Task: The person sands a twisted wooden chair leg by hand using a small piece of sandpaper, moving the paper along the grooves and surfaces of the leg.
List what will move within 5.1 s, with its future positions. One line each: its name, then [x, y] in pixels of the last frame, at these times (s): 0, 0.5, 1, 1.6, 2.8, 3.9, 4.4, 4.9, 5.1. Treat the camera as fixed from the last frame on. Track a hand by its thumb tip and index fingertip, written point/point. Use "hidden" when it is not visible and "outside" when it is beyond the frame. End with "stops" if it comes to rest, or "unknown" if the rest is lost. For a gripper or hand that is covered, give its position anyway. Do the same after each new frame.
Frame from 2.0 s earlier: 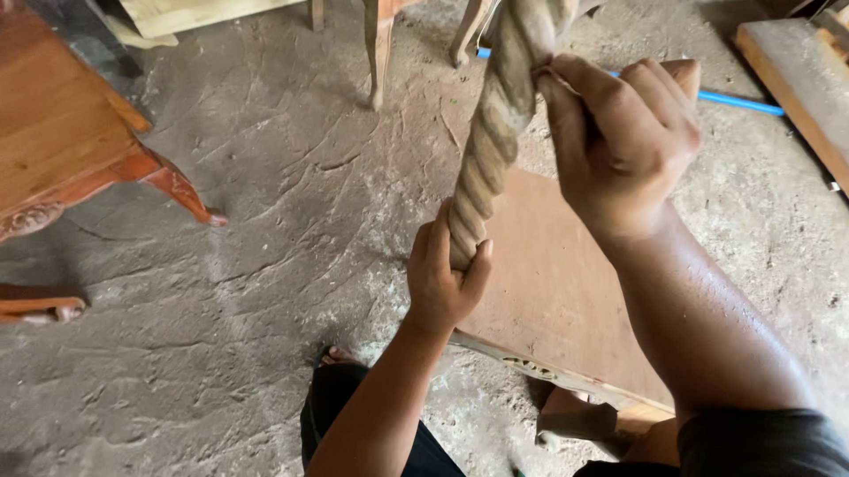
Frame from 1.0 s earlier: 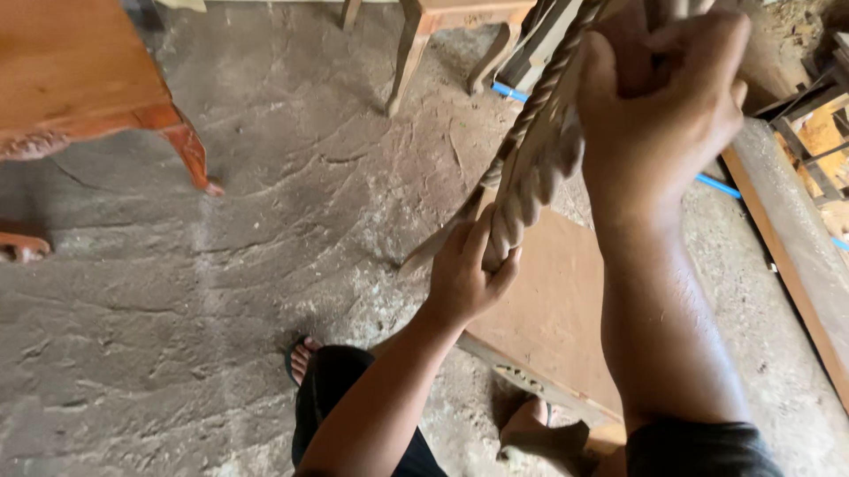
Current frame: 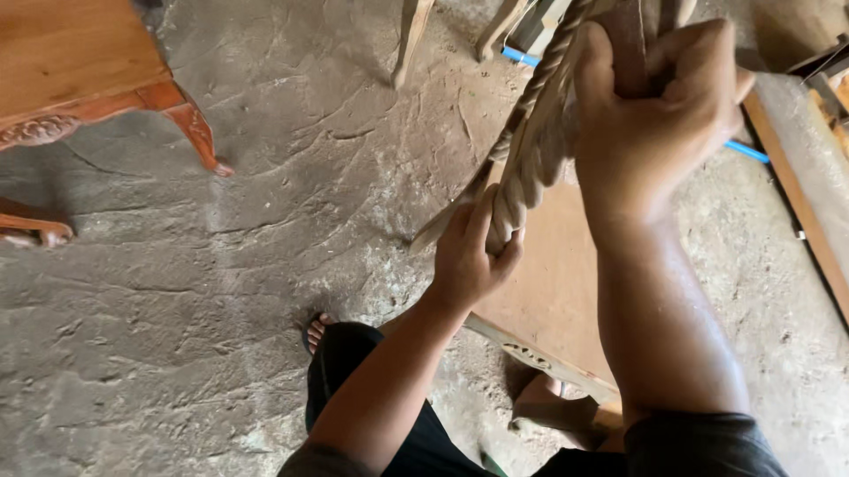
unfinished wooden chair with twisted posts: [544, 245] [539, 255] [546, 246] [537, 230] [540, 226] [541, 200] [538, 202] [528, 211] [531, 219]
small folded piece of sandpaper: [626, 46] [607, 103] hidden hidden hidden outside outside hidden hidden
left hand: [516, 232]/[494, 185] [514, 231]/[494, 186] [499, 224]/[481, 186] [481, 188]/[456, 147] [484, 188]/[453, 146] [527, 144]/[496, 90] [527, 157]/[500, 100] [519, 161]/[495, 105] [517, 162]/[494, 104]
right hand: [605, 88]/[650, 109] [586, 107]/[629, 139] [631, 359]/[660, 387] [617, 414]/[638, 434] [635, 410]/[645, 425] outside outside outside outside

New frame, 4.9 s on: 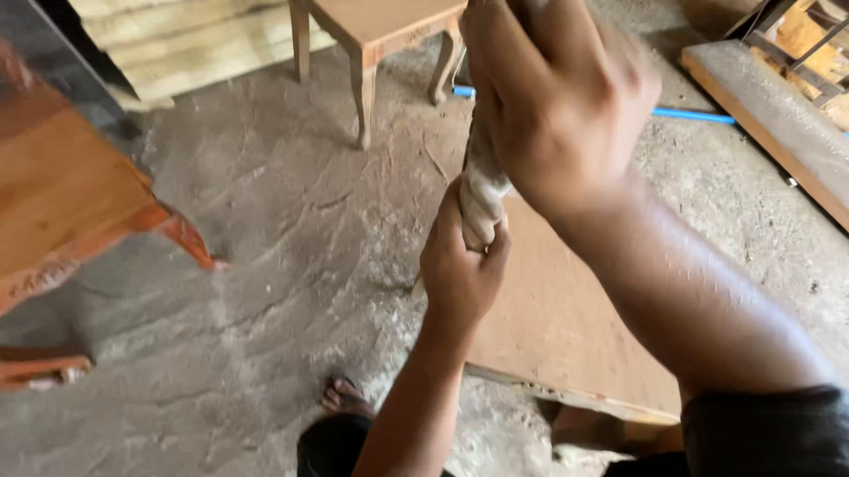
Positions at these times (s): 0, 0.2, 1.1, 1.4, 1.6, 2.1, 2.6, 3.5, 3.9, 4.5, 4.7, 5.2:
unfinished wooden chair with twisted posts: [528, 272] [533, 280] [525, 286] [527, 280] [526, 272] [526, 285] [530, 291] [523, 288] [520, 295] [522, 290] [518, 293] [512, 304]
small folded piece of sandpaper: hidden hidden [522, 127] [493, 77] [517, 111] [510, 131] [503, 150] [488, 147] [496, 154] [524, 181] [558, 196] [480, 178]
left hand: [503, 224]/[463, 181] [501, 226]/[462, 182] [498, 232]/[458, 191] [499, 234]/[459, 191] [501, 222]/[460, 182] [499, 230]/[461, 192] [505, 229]/[464, 189] [501, 228]/[459, 187] [504, 231]/[458, 186] [499, 232]/[459, 191] [496, 238]/[454, 195] [490, 256]/[450, 181]
right hand: [509, 64]/[507, 57] [501, 74]/[500, 69] [527, 131]/[571, 131] [502, 100]/[526, 88] [501, 97]/[527, 102] [513, 83]/[525, 65] [495, 157]/[510, 133] [497, 136]/[493, 103] [497, 139]/[498, 105] [521, 179]/[514, 156] [545, 197]/[544, 173] [521, 191]/[501, 162]

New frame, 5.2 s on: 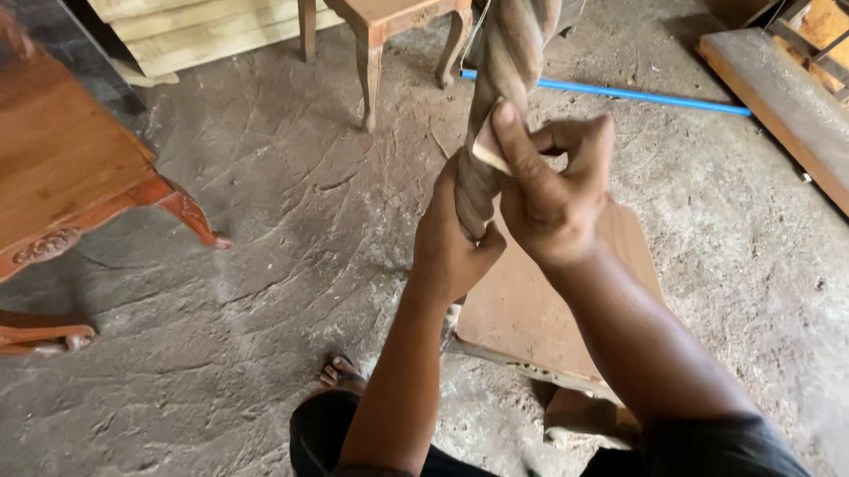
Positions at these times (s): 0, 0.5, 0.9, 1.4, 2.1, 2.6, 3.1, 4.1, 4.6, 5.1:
unfinished wooden chair with twisted posts: [517, 272] [506, 286] [526, 262] [554, 228] [553, 211] [542, 218] [569, 198] [555, 183] [523, 217] [623, 289]
small folded piece of sandpaper: [492, 143] [476, 144] [603, 286] [635, 316] [631, 338] [605, 345] [603, 337] [687, 264] [646, 204] [648, 221]
left hand: [497, 226]/[461, 149] [502, 221]/[461, 153] [499, 214]/[465, 154] [500, 81]/[449, 46] [488, 35]/outside [497, 76]/[442, 32] [506, 33]/[489, 50] [489, 55]/[459, 35] [400, 107]/[330, 76] [566, 239]/[519, 213]
right hand: [531, 158]/[515, 125] [485, 143]/[478, 104] [597, 286]/[594, 266] [641, 325]/[635, 320] [637, 344]/[626, 337] [604, 347]/[598, 332] [603, 342]/[594, 325] [666, 260]/[655, 262] [661, 226]/[649, 236] unknown

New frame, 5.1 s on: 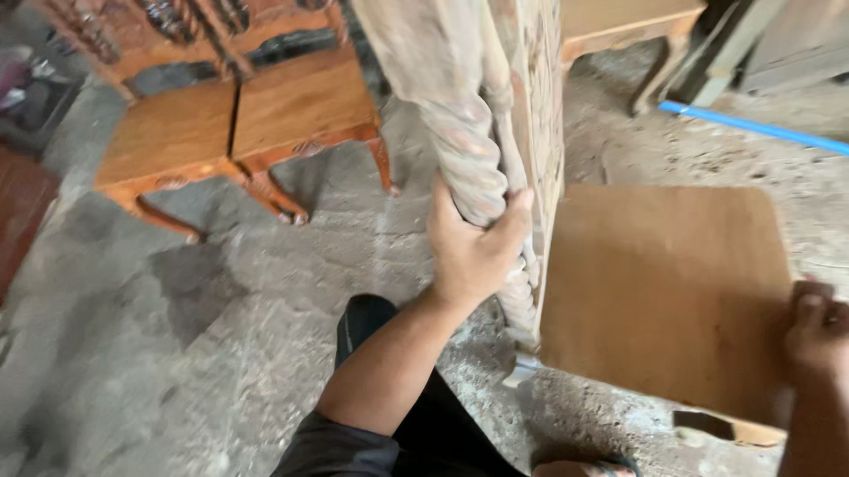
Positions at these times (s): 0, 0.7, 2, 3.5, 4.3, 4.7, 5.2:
unfinished wooden chair with twisted posts: [568, 258] [569, 223] [559, 218] [555, 220] [551, 223] [542, 237] [546, 235]
small folded piece of sandpaper: [743, 266] [651, 272] [558, 41] [592, 114] [572, 120] [531, 102] [535, 66]
left hand: [525, 197]/[483, 161] [585, 102]/[539, 59] [594, 150]/[561, 90] [566, 157]/[517, 96] [570, 149]/[531, 84] [592, 149]/[550, 94] [599, 142]/[566, 91]

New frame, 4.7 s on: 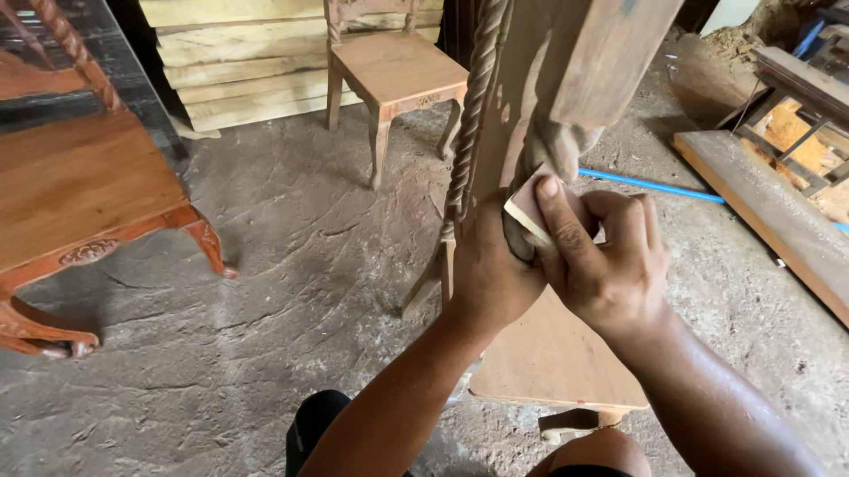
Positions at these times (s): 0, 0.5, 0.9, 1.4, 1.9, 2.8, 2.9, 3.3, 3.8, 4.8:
unfinished wooden chair with twisted posts: [537, 318] [536, 315] [534, 312] [528, 325] [519, 320] [530, 320] [531, 310] [524, 313] [519, 319] [521, 304]
small folded piece of sandpaper: [533, 204] [519, 169] [509, 165] [495, 163] [499, 208] [477, 181] [528, 202] [513, 197] [517, 205] [516, 186]
left hand: [559, 233]/[513, 189] [559, 226]/[522, 185] [546, 214]/[519, 183] [549, 216]/[520, 179] [538, 225]/[504, 193] [534, 250]/[490, 192] [526, 250]/[484, 195] [512, 255]/[475, 220] [508, 263]/[472, 222] [498, 274]/[463, 240]
right hand: [546, 220]/[545, 181] [544, 202]/[550, 144] [521, 194]/[533, 143] [521, 191]/[525, 138] [514, 205]/[504, 158] [500, 220]/[506, 175] [516, 219]/[522, 175] [519, 214]/[514, 173] [519, 212]/[520, 168] [513, 205]/[510, 156]

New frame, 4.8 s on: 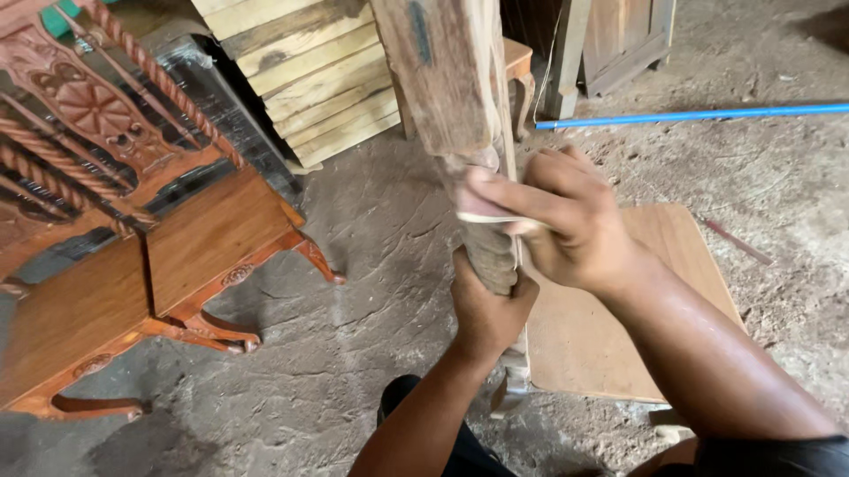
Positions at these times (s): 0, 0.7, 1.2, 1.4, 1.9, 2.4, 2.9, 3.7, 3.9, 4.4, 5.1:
unfinished wooden chair with twisted posts: [550, 302] [557, 302] [554, 294] [552, 309] [543, 297] [530, 314] [534, 313] [538, 321] [542, 293] [555, 282] [589, 260]
small folded piece of sandpaper: [484, 203] [493, 206] [525, 207] [525, 232] [492, 200] [455, 179] [493, 211] [474, 250] [523, 232] [618, 358] [622, 366]
left hand: [526, 273]/[485, 243] [534, 271]/[489, 238] [523, 275]/[483, 240] [524, 270]/[484, 237] [520, 251]/[482, 219] [533, 234]/[493, 207] [541, 245]/[496, 213] [526, 257]/[490, 219] [525, 255]/[487, 216] [526, 249]/[493, 216] [543, 250]/[509, 223]
right hand: [487, 220]/[470, 177] [502, 218]/[487, 178] [522, 235]/[512, 194] [538, 229]/[537, 182] [508, 207]/[486, 179] [493, 213]/[472, 172] [509, 211]/[491, 170] [522, 250]/[510, 217] [531, 235]/[519, 206] [640, 361]/[617, 348] [628, 365]/[624, 362]

